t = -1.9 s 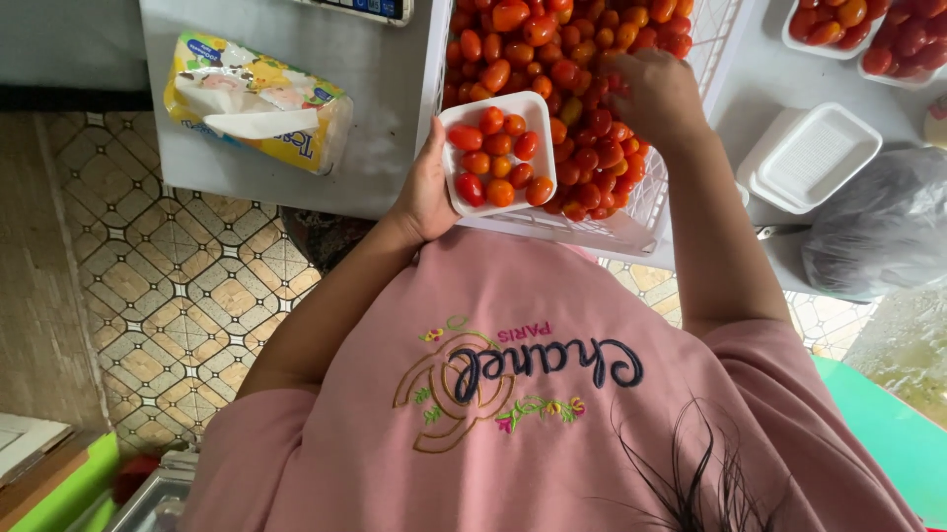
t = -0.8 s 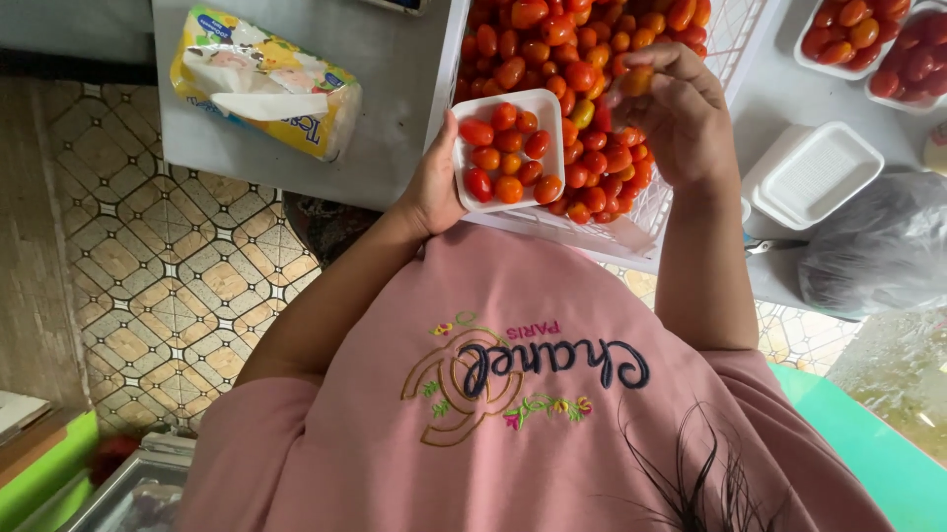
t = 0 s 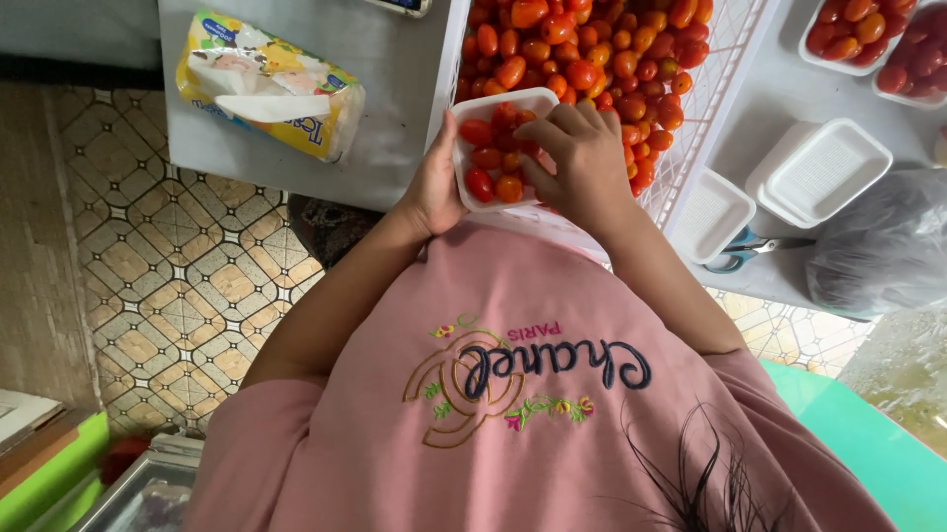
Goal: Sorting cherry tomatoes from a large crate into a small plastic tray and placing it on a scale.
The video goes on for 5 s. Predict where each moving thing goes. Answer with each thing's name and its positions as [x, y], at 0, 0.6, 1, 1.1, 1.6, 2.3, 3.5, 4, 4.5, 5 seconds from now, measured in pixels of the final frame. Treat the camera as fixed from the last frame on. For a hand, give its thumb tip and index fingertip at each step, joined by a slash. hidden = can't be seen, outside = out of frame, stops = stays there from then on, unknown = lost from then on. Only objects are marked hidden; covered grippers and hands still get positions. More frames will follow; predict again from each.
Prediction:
orange-red cherry tomato: [570, 121] [526, 150] stops
oblong orange cherry tomato: hidden hidden hidden hidden hidden [627, 120] [754, 84] hidden hidden hidden
left hand: [445, 91]/[513, 112] [451, 105]/[522, 108] [451, 105]/[521, 111] [451, 106]/[520, 112] [453, 107]/[521, 112] stops
right hand: [520, 158]/[522, 138] [674, 90]/[662, 93] [668, 91]/[655, 91] [670, 87]/[656, 93] [675, 82]/[665, 83] [634, 144]/[644, 97] [721, 94]/[739, 81] [644, 109]/[637, 105] [602, 32]/[596, 20] [626, 33]/outside

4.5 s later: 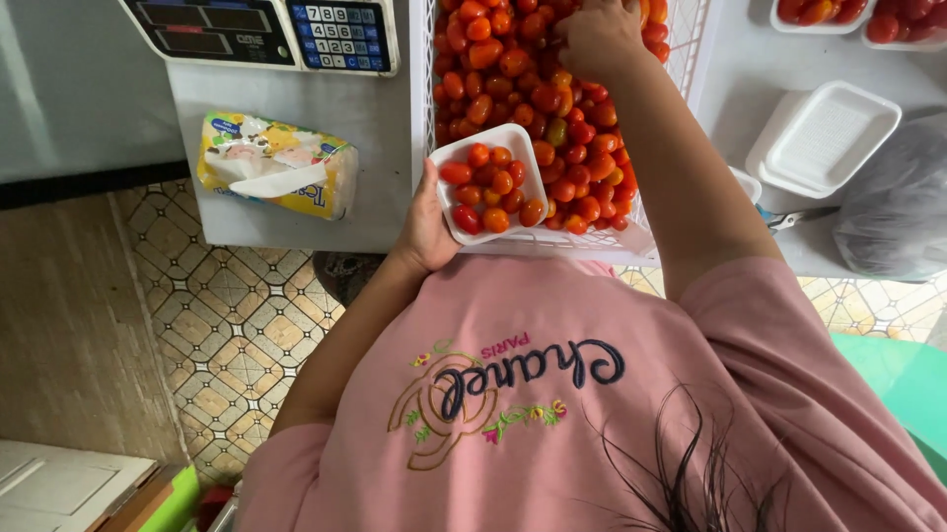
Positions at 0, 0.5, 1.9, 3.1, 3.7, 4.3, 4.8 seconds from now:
yellow-orange cherry tomato: hidden hidden hidden [583, 62] [574, 105] [486, 162] [469, 183]
right hand: [562, 51]/[555, 40] [574, 53]/[564, 22] [627, 103]/[614, 83] [604, 52]/[580, 39] [579, 135]/[592, 82] [495, 166]/[495, 153] [529, 148]/[524, 138]

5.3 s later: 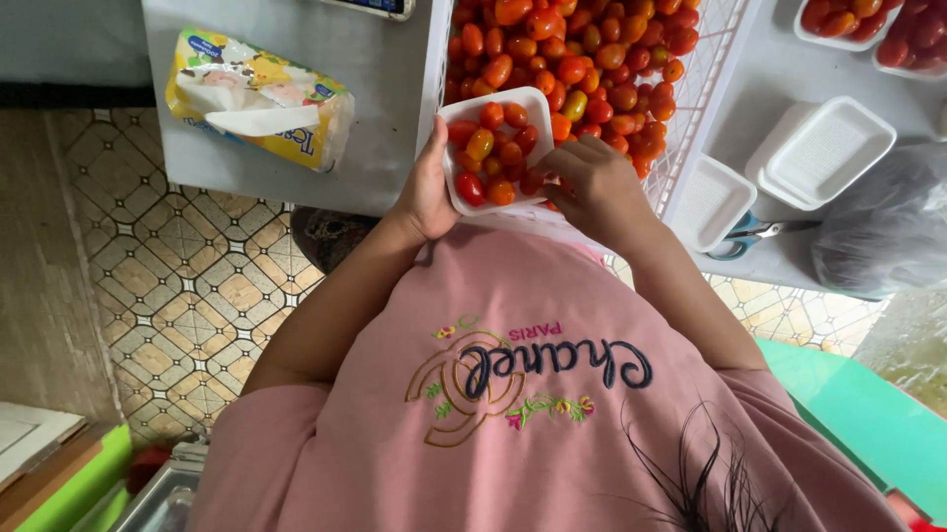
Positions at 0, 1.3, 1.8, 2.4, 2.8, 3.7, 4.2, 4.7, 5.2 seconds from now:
greenish-orange cherry tomato: hidden [649, 71] [633, 92] [649, 94] [599, 123] [533, 161] stops
right hand: [542, 190]/[543, 178] [663, 92]/[676, 39] [631, 132]/[656, 70] [664, 114]/[660, 74] [534, 174]/[541, 150] [639, 33]/[633, 20] [615, 67]/[613, 39] [645, 76]/[634, 72] [620, 37]/[605, 11]

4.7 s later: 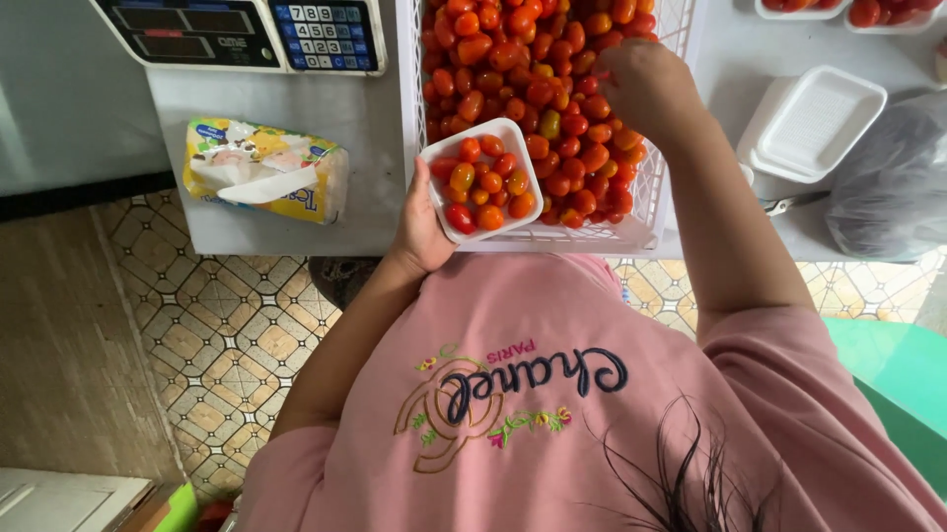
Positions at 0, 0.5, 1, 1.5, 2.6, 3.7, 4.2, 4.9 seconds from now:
orange-red oval cherry tomato: hidden hidden [579, 58] [620, 61] [559, 104] [487, 161] [484, 160] [496, 160]
right hand: [611, 81]/[601, 80] [582, 50]/[563, 28] [591, 71]/[565, 34] [640, 74]/[576, 71] [549, 126]/[553, 95] [595, 49]/[575, 43] [582, 56]/[565, 44] [602, 79]/[583, 68]

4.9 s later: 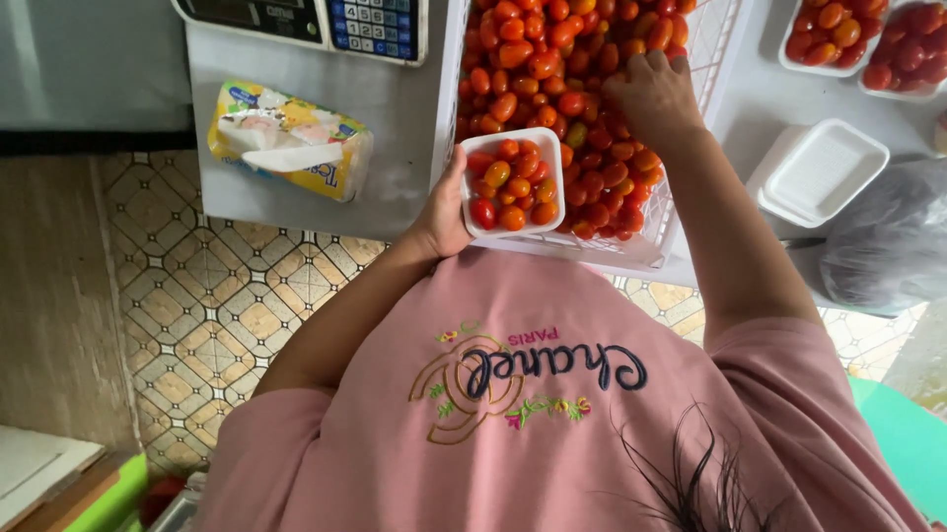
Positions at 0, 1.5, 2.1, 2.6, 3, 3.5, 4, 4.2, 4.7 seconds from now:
small white plastic tray: [511, 182] [461, 217] [352, 323] [434, 390] [630, 369] [764, 342] [787, 346] [765, 336] [531, 313]
yellow-orange cherry tomato: [496, 174] [434, 195] [322, 306] [409, 371] [605, 354] [743, 327] [768, 331] [744, 323] [503, 319]
greenish-orange cherry tomato: [545, 191] [509, 220] [400, 325] [482, 402] [682, 385] [824, 355] [851, 358] [830, 346] [573, 300]
orange-red oval cherry tomato: [525, 164] [478, 182] [363, 293] [454, 366] [658, 346] [801, 317] [828, 321] [804, 310] [532, 288]
deep red cherry tomato: hidden [597, 217] [428, 393] [507, 507] [837, 457] outside outside outside [677, 240]
left hand: [462, 146]/[521, 144] [367, 167]/[459, 164] [242, 285]/[349, 276] [338, 368]/[449, 328] [555, 339]/[639, 301] [693, 319]/[776, 279] [713, 320]/[800, 285] [687, 316]/[770, 274] [431, 323]/[520, 273]
right hand: [629, 105]/[612, 92] [572, 251]/[633, 206] [411, 405]/[435, 379] [493, 509]/[550, 506] [813, 465]/[868, 457] [920, 391]/outside outside outside [676, 251]/[687, 233]

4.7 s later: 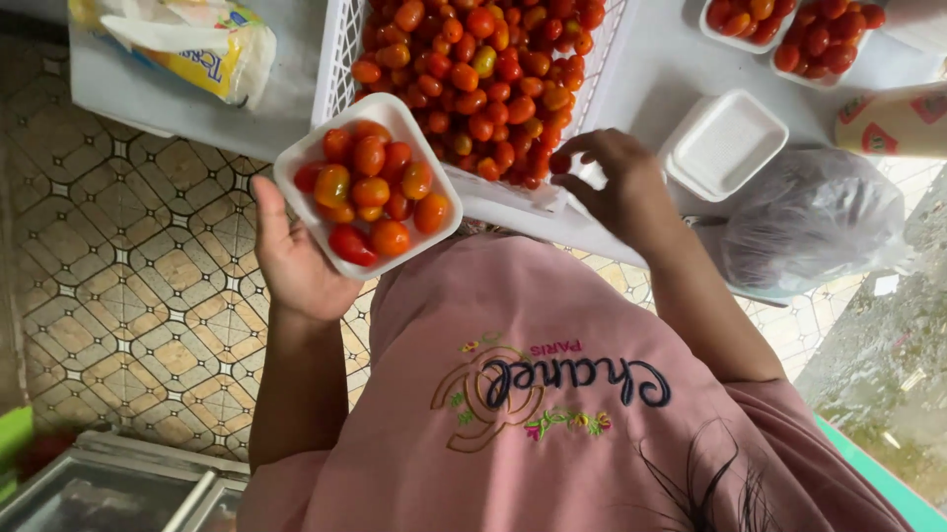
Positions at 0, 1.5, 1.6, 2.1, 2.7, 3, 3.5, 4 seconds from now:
small white plastic tray: [367, 185] [268, 33] [285, 42] [414, 115] [448, 155] [459, 152] [457, 113] [446, 111]
yellow-orange cherry tomato: [331, 185] [245, 24] [261, 32] [390, 99] [422, 135] [434, 130] [437, 89] [433, 90]
greenish-orange cherry tomato: [416, 179] [325, 55] [341, 65] [465, 141] [497, 175] [508, 173] [511, 133] hidden
orange-red oval cherry tomato: [368, 155] [292, 16] [310, 26] [439, 98] [470, 129] [483, 125] [487, 81] hidden
red-orange cherry tomato: hidden outside outside outside [692, 29] [693, 34] [565, 90] hidden
left hand: [239, 169]/[354, 134] outside outside [327, 44]/[429, 63] [368, 85]/[471, 90] [380, 80]/[477, 88] [365, 33]/[482, 48] [353, 37]/[460, 65]
right hand: [559, 177]/[568, 154] outside outside [608, 3]/outside [641, 65]/[721, 4] [640, 62]/[708, 18] [550, 118]/[592, 63] [433, 137]/[395, 121]

